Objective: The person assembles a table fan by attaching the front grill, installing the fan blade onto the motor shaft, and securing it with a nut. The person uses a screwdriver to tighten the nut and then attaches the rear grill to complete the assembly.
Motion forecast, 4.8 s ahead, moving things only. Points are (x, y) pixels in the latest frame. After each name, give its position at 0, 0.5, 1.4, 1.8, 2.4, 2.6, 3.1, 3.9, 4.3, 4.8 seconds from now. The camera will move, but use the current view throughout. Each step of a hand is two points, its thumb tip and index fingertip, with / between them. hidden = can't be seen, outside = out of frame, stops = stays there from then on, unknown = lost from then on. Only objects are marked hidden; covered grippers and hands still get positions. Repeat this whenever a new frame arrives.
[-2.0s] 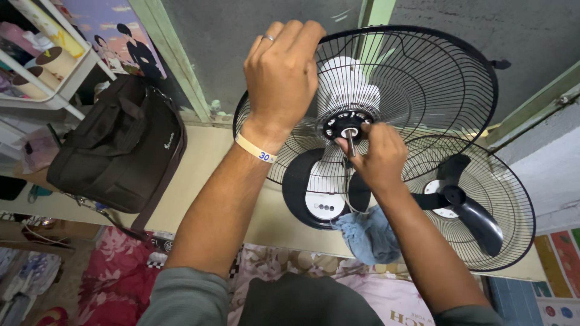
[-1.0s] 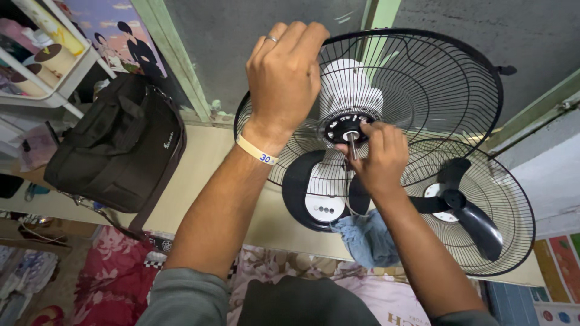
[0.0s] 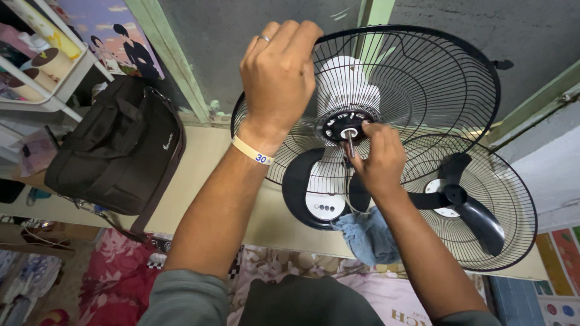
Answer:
right hand: (348, 141)/(365, 125) (355, 145)/(348, 122) (340, 141)/(365, 127) (351, 148)/(360, 122) (342, 141)/(363, 129) (338, 139)/(365, 131) (351, 145)/(346, 123) (338, 144)/(368, 126) (353, 142)/(361, 121) (353, 147)/(360, 122)

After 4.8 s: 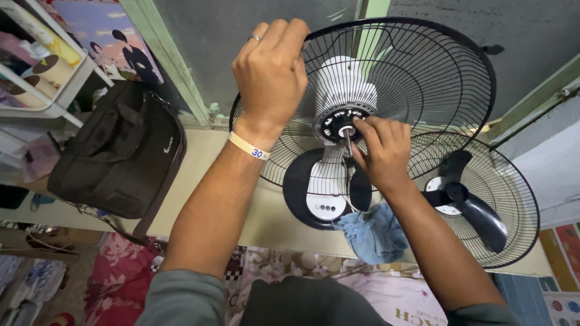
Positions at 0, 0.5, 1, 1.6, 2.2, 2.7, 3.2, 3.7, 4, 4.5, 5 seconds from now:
right hand: (351, 145)/(357, 120) (342, 141)/(358, 120) (335, 138)/(363, 123) (347, 145)/(351, 119) (333, 135)/(366, 131) (343, 140)/(364, 121) (335, 133)/(368, 132) (346, 145)/(361, 118) (343, 139)/(358, 121) (337, 135)/(362, 127) (334, 135)/(362, 130)

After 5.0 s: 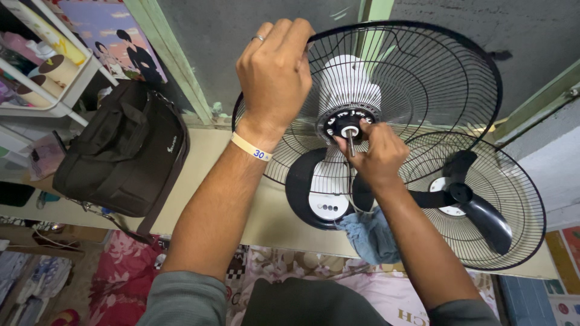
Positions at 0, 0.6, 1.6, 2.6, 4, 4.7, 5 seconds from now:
left hand: (299, 47)/(302, 42) (300, 46)/(303, 42) (300, 48)/(305, 41) (301, 47)/(308, 39) (307, 51)/(309, 33) (306, 64)/(285, 32) (309, 144)/(311, 142)
right hand: (337, 134)/(365, 129) (340, 135)/(362, 121) (337, 134)/(365, 123) (335, 130)/(368, 127) (353, 145)/(384, 127) (387, 189)/(393, 176) (405, 206)/(405, 200)

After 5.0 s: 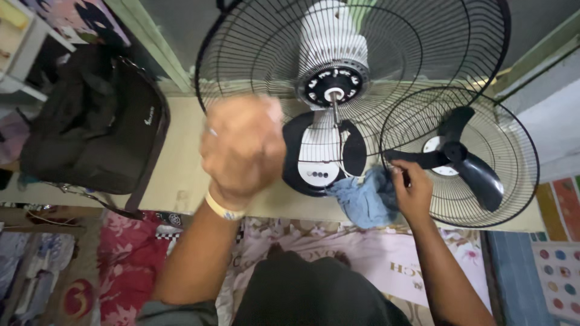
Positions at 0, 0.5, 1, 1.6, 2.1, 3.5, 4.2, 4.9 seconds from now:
black three-blade fan propeller: (454, 152) (454, 152) (454, 152) (454, 152) (454, 152) outside outside (393, 97)
left hand: (272, 119)/(270, 118) (335, 208)/(342, 199) (304, 203)/(304, 190) (269, 208)/(267, 193) (331, 199)/(335, 179) (488, 213)/(496, 194) (481, 161)/(491, 129) (329, 114)/(367, 73)
right hand: (396, 169)/(395, 163) (399, 193)/(399, 188) (371, 199)/(369, 194) (353, 182)/(350, 178) (446, 171)/(452, 163) outside outside (363, 126)/(383, 93)

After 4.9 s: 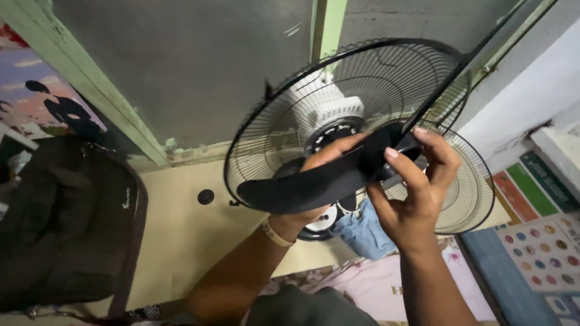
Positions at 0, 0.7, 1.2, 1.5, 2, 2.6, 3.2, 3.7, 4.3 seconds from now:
black three-blade fan propeller: (390, 149) (372, 158) (372, 188) (373, 195) (360, 199) stops
left hand: (348, 176)/(365, 136) (328, 169)/(337, 139) (305, 174)/(315, 157) (308, 183)/(319, 173) (299, 181)/(309, 170) (332, 183)/(341, 185) (347, 176)/(351, 180) (351, 177)/(355, 181) (351, 177)/(357, 180)
right hand: (368, 176)/(391, 152) (362, 174)/(403, 159) (364, 203)/(416, 188) (363, 201)/(391, 218) (357, 209)/(371, 211) (355, 212)/(371, 208) stops

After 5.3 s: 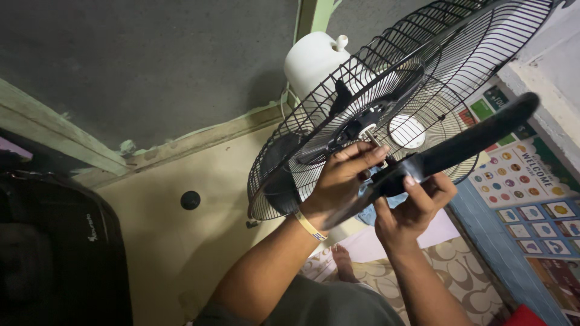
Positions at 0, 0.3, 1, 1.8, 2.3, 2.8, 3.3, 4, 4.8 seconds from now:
black three-blade fan propeller: (399, 176) (398, 176) (396, 178) (397, 179) (397, 179) (397, 180) (392, 182) (389, 180) (388, 170)
left hand: (379, 155)/(383, 155) (378, 151)/(384, 155) (373, 150)/(383, 150) (373, 151)/(386, 152) (371, 155)/(383, 153) (359, 176)/(357, 156) (319, 205)/(281, 150) (277, 144)/(304, 104) (274, 147)/(300, 111)
right hand: (375, 190)/(409, 184) (375, 191)/(408, 184) (377, 194)/(407, 184) (378, 197)/(414, 182) (370, 197)/(412, 184) (376, 198)/(419, 179) (372, 199)/(417, 178) (367, 199)/(413, 179) (374, 193)/(418, 173)

